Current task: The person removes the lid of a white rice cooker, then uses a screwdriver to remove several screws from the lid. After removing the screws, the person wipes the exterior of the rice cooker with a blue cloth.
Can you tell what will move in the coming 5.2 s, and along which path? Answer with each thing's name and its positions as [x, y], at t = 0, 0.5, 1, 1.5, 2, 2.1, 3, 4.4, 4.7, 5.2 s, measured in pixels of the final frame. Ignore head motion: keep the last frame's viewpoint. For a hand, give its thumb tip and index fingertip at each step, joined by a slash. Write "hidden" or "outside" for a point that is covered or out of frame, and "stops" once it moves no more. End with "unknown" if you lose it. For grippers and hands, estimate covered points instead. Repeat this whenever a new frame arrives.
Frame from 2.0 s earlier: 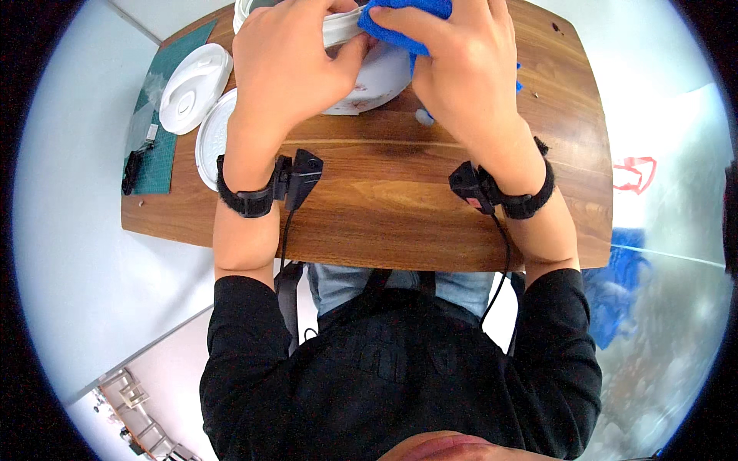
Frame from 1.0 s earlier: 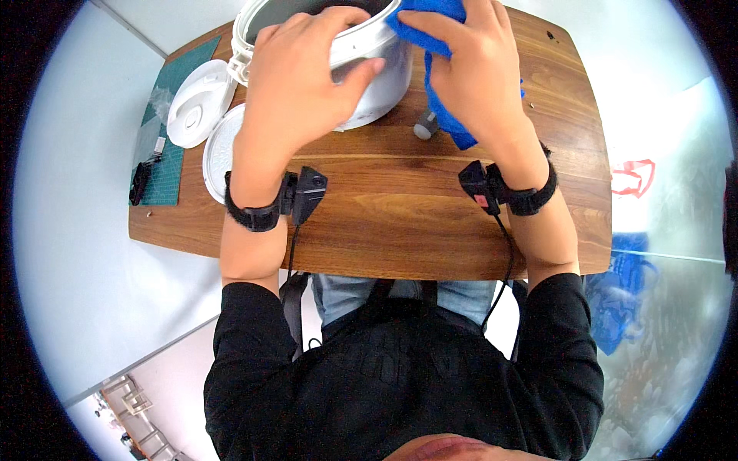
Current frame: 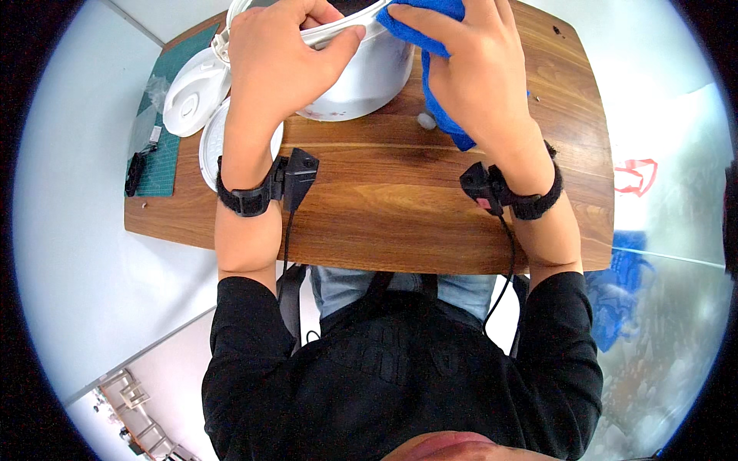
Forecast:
white rice cooker: [332, 46] [333, 42] [322, 30] [321, 37] [325, 38] [324, 39] [329, 40] [327, 42] [322, 39] [321, 42]
blue cloth: [431, 48] [442, 54] [410, 42] [431, 46] [431, 45] [432, 43] [428, 57] [437, 70] [431, 67] [445, 72]
left hand: [352, 32]/[326, 28] [333, 34]/[305, 34] [371, 40]/[369, 2] [375, 36]/[370, 3] [369, 38]/[362, 4] [370, 39]/[363, 3] [372, 27]/outside [373, 28]/outside [362, 37]/outside [376, 29]/outside
right hand: [446, 35]/[410, 6] [452, 25]/outside [412, 53]/[376, 26] [444, 38]/[417, 10] [441, 32]/[413, 6] [445, 32]/[416, 1] [435, 33]/[407, 2] [455, 28]/outside [447, 30]/outside [465, 17]/outside

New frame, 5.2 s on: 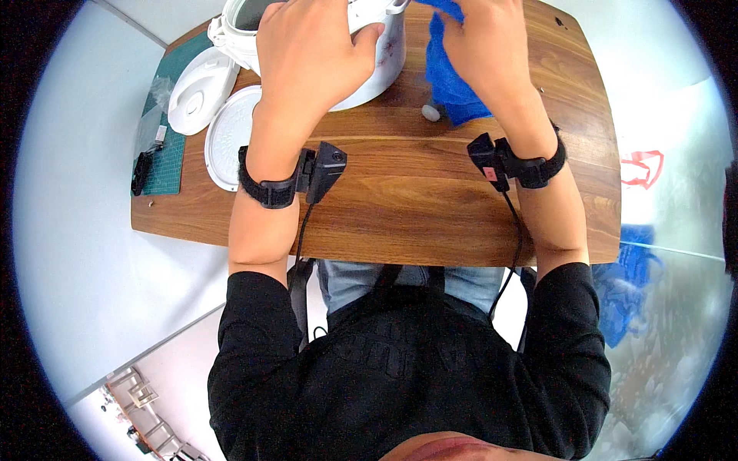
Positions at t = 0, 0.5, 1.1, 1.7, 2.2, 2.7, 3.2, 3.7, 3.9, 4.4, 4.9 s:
blue cloth: [446, 63] [429, 59] [434, 70] [405, 18] [448, 58] [403, 41] [430, 53] [416, 51] [438, 58] [433, 54] [433, 52]
left hand: [375, 23]/outside [370, 22]/outside [365, 20]/outside [361, 24]/outside [355, 32]/[338, 6] [363, 31]/outside [367, 35]/[349, 4] [365, 37]/[345, 8] [365, 36]/[345, 7] [364, 37]/[345, 5] [361, 44]/[341, 8]
right hand: [464, 8]/outside [434, 10]/outside [442, 3]/outside [414, 22]/outside outside [412, 21]/[379, 3] [436, 10]/outside [433, 8]/outside [452, 7]/outside [443, 8]/outside outside

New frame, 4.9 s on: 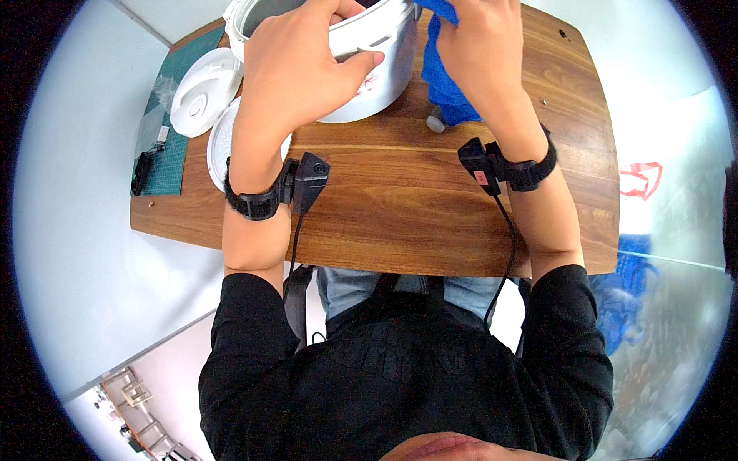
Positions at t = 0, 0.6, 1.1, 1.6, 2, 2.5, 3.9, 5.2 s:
blue cloth: [441, 63] [456, 69] [446, 47] [448, 43] [426, 40] [443, 74] [431, 85] [437, 85]
left hand: [370, 53]/[351, 16] [367, 54]/[349, 16] [369, 53]/[350, 15] [366, 56]/[350, 16] [379, 49]/[360, 11] [373, 50]/[371, 5] [365, 44]/outside [372, 44]/outside
right hand: [461, 10]/outside [464, 17]/outside [451, 25]/outside [451, 36]/[430, 7] [432, 35]/[411, 14] [451, 26]/[419, 5] [438, 42]/[402, 16] [440, 27]/[408, 9]

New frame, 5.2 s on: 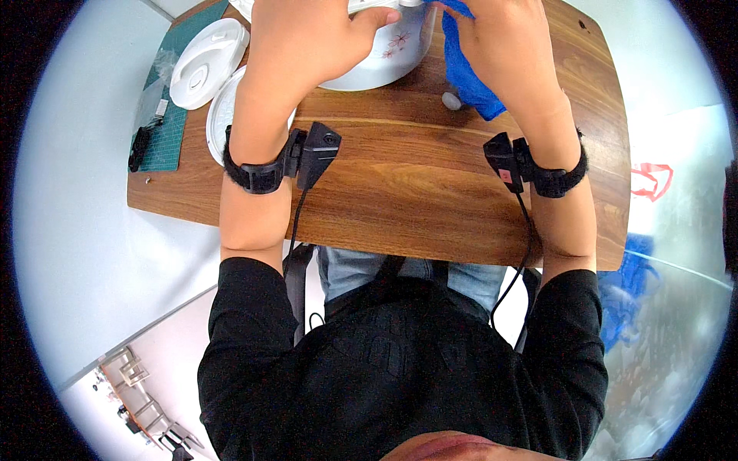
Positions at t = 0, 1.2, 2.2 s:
blue cloth: [459, 60] [479, 47] [468, 49]
left hand: [391, 11]/outside [361, 34]/outside [383, 22]/outside
right hand: [464, 0]/outside outside outside

